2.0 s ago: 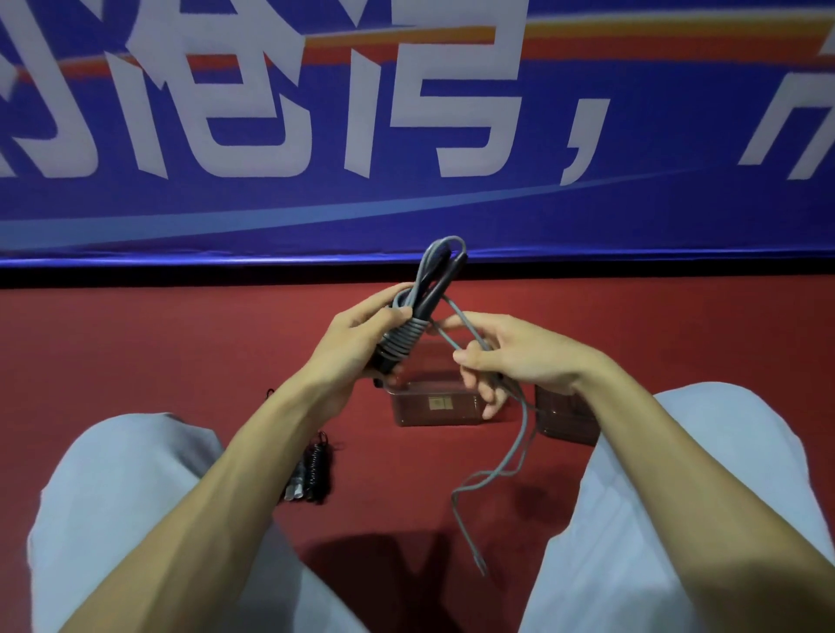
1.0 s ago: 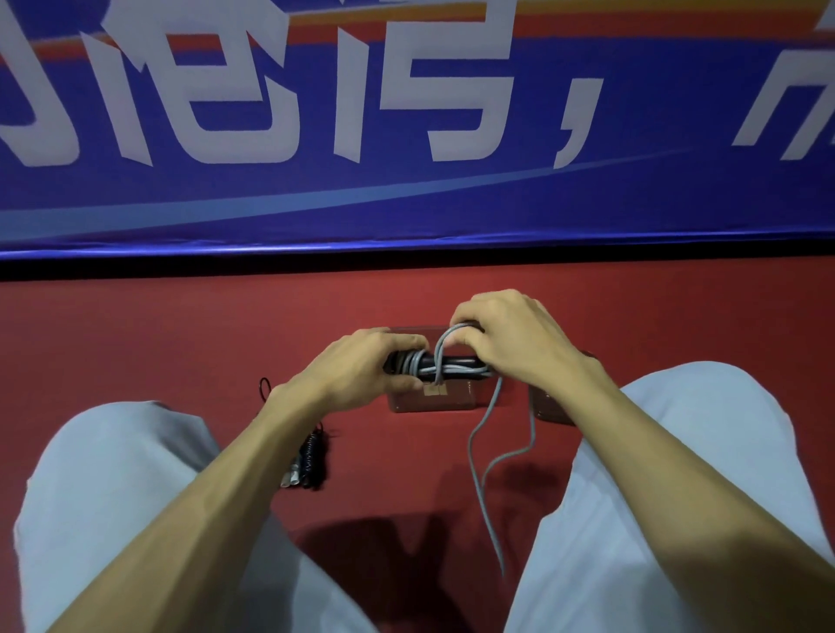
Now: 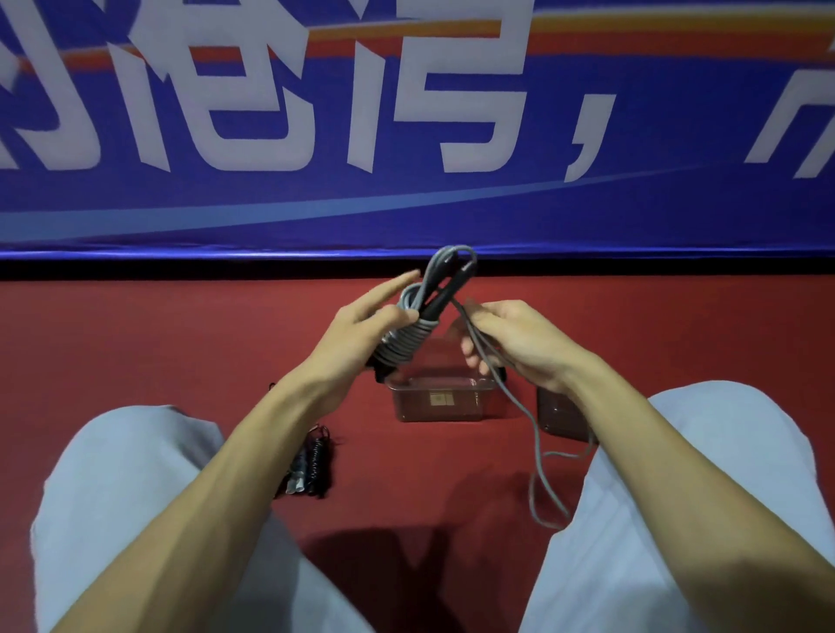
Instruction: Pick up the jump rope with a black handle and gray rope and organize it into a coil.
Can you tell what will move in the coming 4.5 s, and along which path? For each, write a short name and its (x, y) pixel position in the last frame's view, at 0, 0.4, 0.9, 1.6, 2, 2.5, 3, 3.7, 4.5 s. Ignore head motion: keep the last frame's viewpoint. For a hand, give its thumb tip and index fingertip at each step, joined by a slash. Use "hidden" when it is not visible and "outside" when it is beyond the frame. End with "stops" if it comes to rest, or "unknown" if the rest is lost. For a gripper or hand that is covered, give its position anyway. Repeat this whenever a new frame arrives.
gray jump rope with black handles: (412, 329) (401, 321) (411, 350) (439, 374) (423, 354) (413, 340) (397, 342) (440, 385) (417, 346)
left hand: (415, 317)/(428, 279) (406, 309)/(411, 289) (423, 369)/(419, 330) (452, 395)/(452, 361) (438, 350)/(443, 333) (422, 316)/(431, 286) (408, 313)/(402, 301) (438, 406)/(452, 376) (427, 318)/(442, 301)
right hand: (460, 304)/(452, 339) (447, 347)/(464, 354) (465, 362)/(425, 356) (449, 342)/(458, 356) (468, 326)/(462, 333) (466, 311)/(479, 344) (468, 358)/(461, 350) (440, 356)/(464, 341) (456, 310)/(442, 329)

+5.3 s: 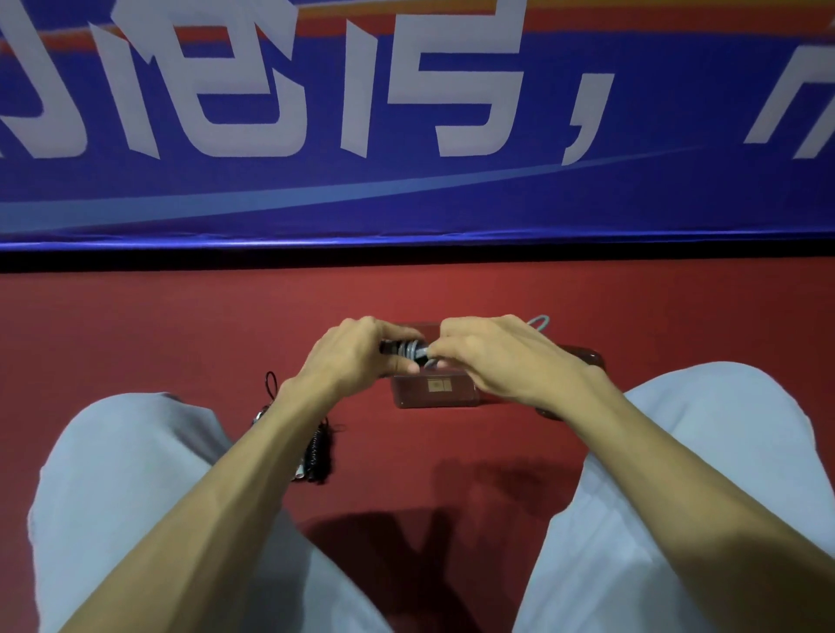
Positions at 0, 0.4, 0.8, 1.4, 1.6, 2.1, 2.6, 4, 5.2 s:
gray jump rope with black handles: (410, 350) (441, 368) (428, 327) (401, 323) (387, 318) (390, 327) (392, 341) (418, 334) (412, 341)
left hand: (424, 368)/(426, 333) (461, 392)/(468, 366) (438, 339)/(447, 318) (418, 294)/(422, 274) (407, 286)/(404, 268) (406, 292)/(411, 281) (415, 307)/(418, 296) (438, 312)/(433, 291) (414, 355)/(416, 324)
right hand: (438, 358)/(426, 356) (437, 331)/(456, 331) (471, 306)/(459, 316) (452, 302)/(449, 331) (442, 318)/(425, 286) (445, 312)/(439, 271) (450, 293)/(456, 271) (443, 304)/(448, 297) (474, 291)/(469, 299)

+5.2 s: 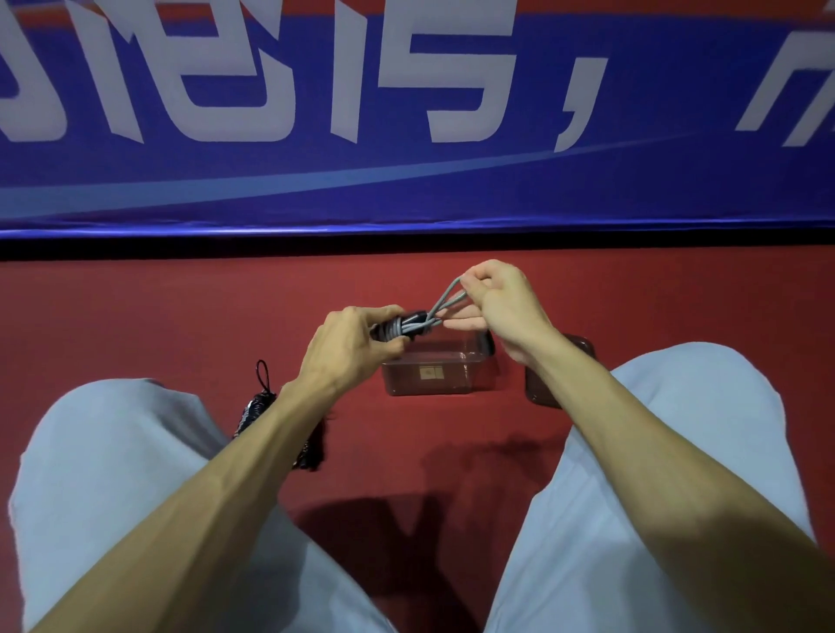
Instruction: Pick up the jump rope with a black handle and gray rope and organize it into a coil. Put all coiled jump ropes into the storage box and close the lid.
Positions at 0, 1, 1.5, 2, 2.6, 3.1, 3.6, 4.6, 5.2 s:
gray jump rope with black handles: (402, 326) (372, 337) (372, 344) (341, 391) (334, 401) (405, 344) (434, 335) hidden (429, 357)
black jump rope with long loop: (258, 411) (258, 411) (258, 411) (266, 395) (265, 411) (368, 339) (412, 335) (407, 357) (407, 357)
left hand: (404, 341)/(406, 309) (386, 327)/(366, 302) (341, 351)/(347, 328) (264, 405)/(267, 398) (274, 417)/(261, 428) (371, 339)/(368, 343) (408, 332)/(410, 335) (354, 346)/(364, 337) (258, 411)/(256, 413)
right hand: (464, 276)/(459, 284) (403, 303)/(402, 300) (368, 334)/(369, 324) (339, 383)/(336, 387) (328, 389)/(330, 391) (398, 330)/(401, 337) (428, 319)/(437, 324) (403, 338)/(393, 335) (317, 414)/(324, 416)

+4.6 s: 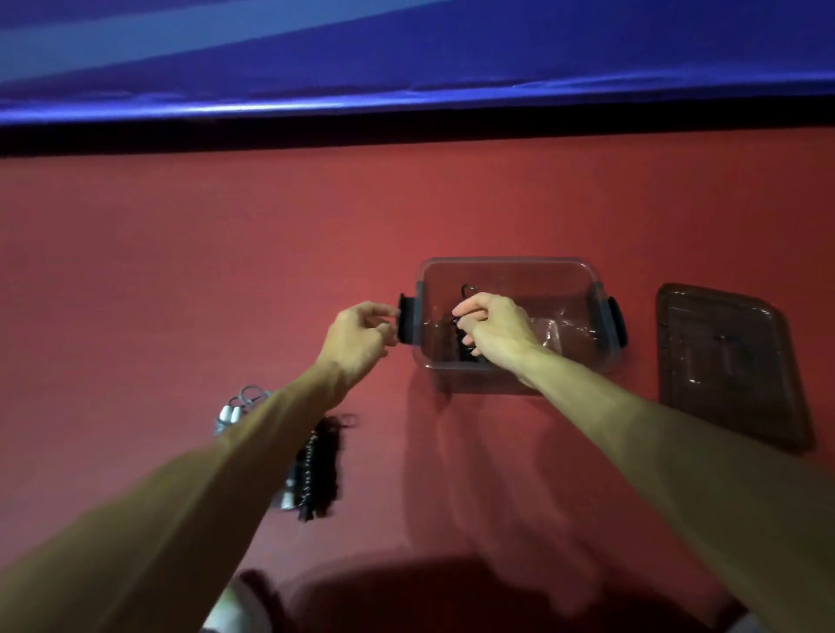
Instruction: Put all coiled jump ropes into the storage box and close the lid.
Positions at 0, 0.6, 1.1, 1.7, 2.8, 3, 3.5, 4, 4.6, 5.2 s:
second gray jump rope with black handles: hidden (253, 460) (272, 448) (430, 320) (524, 330) (536, 332) stops
black jump rope with small loop: (320, 470) (320, 470) (323, 463) (507, 316) hidden hidden hidden hidden hidden hidden
gray jump rope with white handles: (228, 420) (228, 420) (228, 420) (228, 420) (228, 420) (228, 420) (228, 420) (239, 449) (390, 344) (471, 314)
gray jump rope with white handles: hidden (224, 498) (224, 498) (224, 498) (224, 498) (224, 498) (224, 498) (268, 465) (482, 353) (517, 319)
left hand: (380, 337)/(398, 321) (226, 443)/(228, 439) (274, 463)/(259, 440) (432, 327)/(418, 313) (445, 330)/(458, 316) (370, 370)/(386, 354) (206, 461)/(207, 448) (250, 449)/(239, 448) (415, 358)/(394, 352) (487, 307)/(468, 323)
right hand: (469, 323)/(451, 317) (324, 442)/(337, 436) (305, 472)/(320, 468) (488, 326)/(496, 321) (532, 329)/(509, 319) (459, 360)/(440, 348) (303, 448)/(306, 441) (278, 473)/(301, 458) (469, 356)/(492, 329) (509, 316)/(520, 309)

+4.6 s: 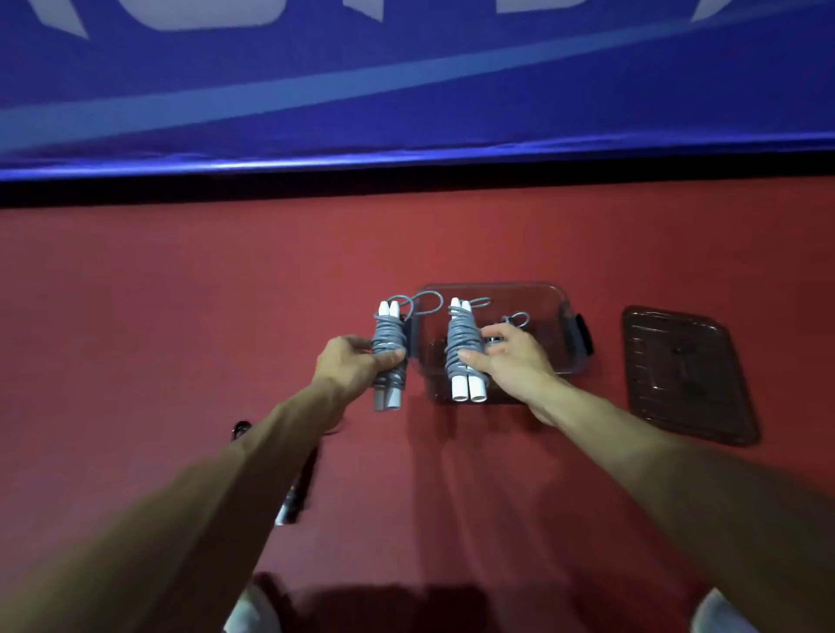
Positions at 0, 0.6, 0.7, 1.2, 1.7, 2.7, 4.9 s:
gray jump rope with white handles: (389, 350) (456, 332) (455, 336) (445, 344) stops
gray jump rope with white handles: (465, 348) (496, 334) (487, 341) (486, 341) (486, 341) (486, 341) hidden
black coiled jump rope: (241, 431) (241, 431) (241, 431) (241, 431) (238, 471) (282, 454) (501, 336)
gray jump rope with white handles: (295, 493) (295, 493) (295, 493) (295, 493) (295, 493) (313, 461) (509, 345)
left hand: (410, 360)/(393, 357) (470, 324)/(455, 339) (465, 331)/(450, 346) (381, 345)/(396, 332) (228, 452)/(246, 448) (284, 455)/(278, 462) (620, 391)/(641, 385)
right hand: (455, 358)/(474, 337) (490, 332)/(499, 327) (494, 339)/(495, 331) (448, 349)/(435, 344) (315, 436)/(312, 430) (299, 471)/(316, 468) unknown

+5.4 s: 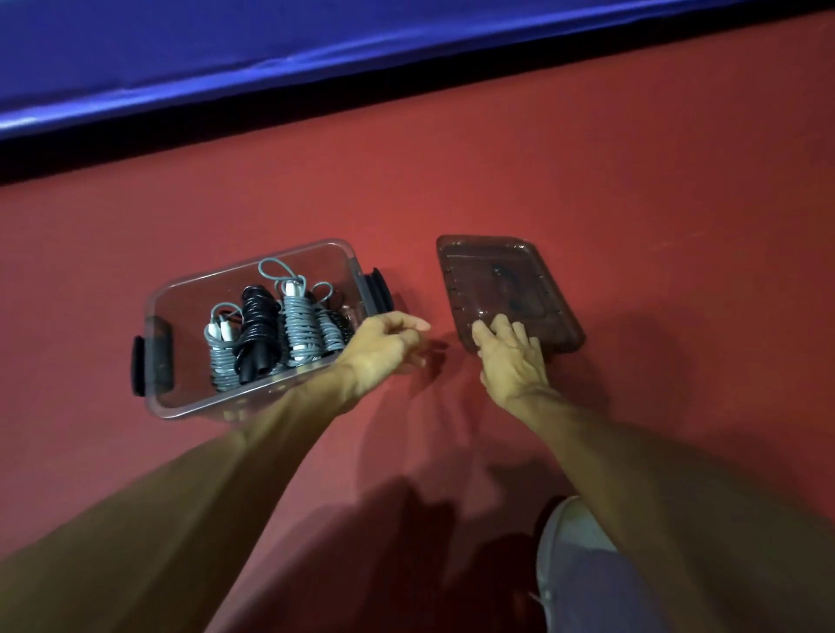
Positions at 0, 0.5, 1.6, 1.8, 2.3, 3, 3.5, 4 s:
translucent dark storage box lid: (509, 294) (236, 109) (232, 317) (248, 319) (250, 322) (259, 320) (251, 321) (246, 323)
left hand: (414, 340)/(430, 332) (232, 284)/(247, 257) (134, 356)/(121, 363) (152, 357)/(152, 365) (163, 363)/(170, 381) (165, 364)/(158, 354) (155, 372)/(149, 361) (165, 373)/(166, 360)
right hand: (484, 323)/(483, 311) (390, 185)/(379, 161) (353, 297)/(354, 257) (363, 295)/(362, 264) (365, 310)/(363, 275) (357, 304)/(403, 315) (363, 304)/(381, 284) (362, 306)/(368, 286)

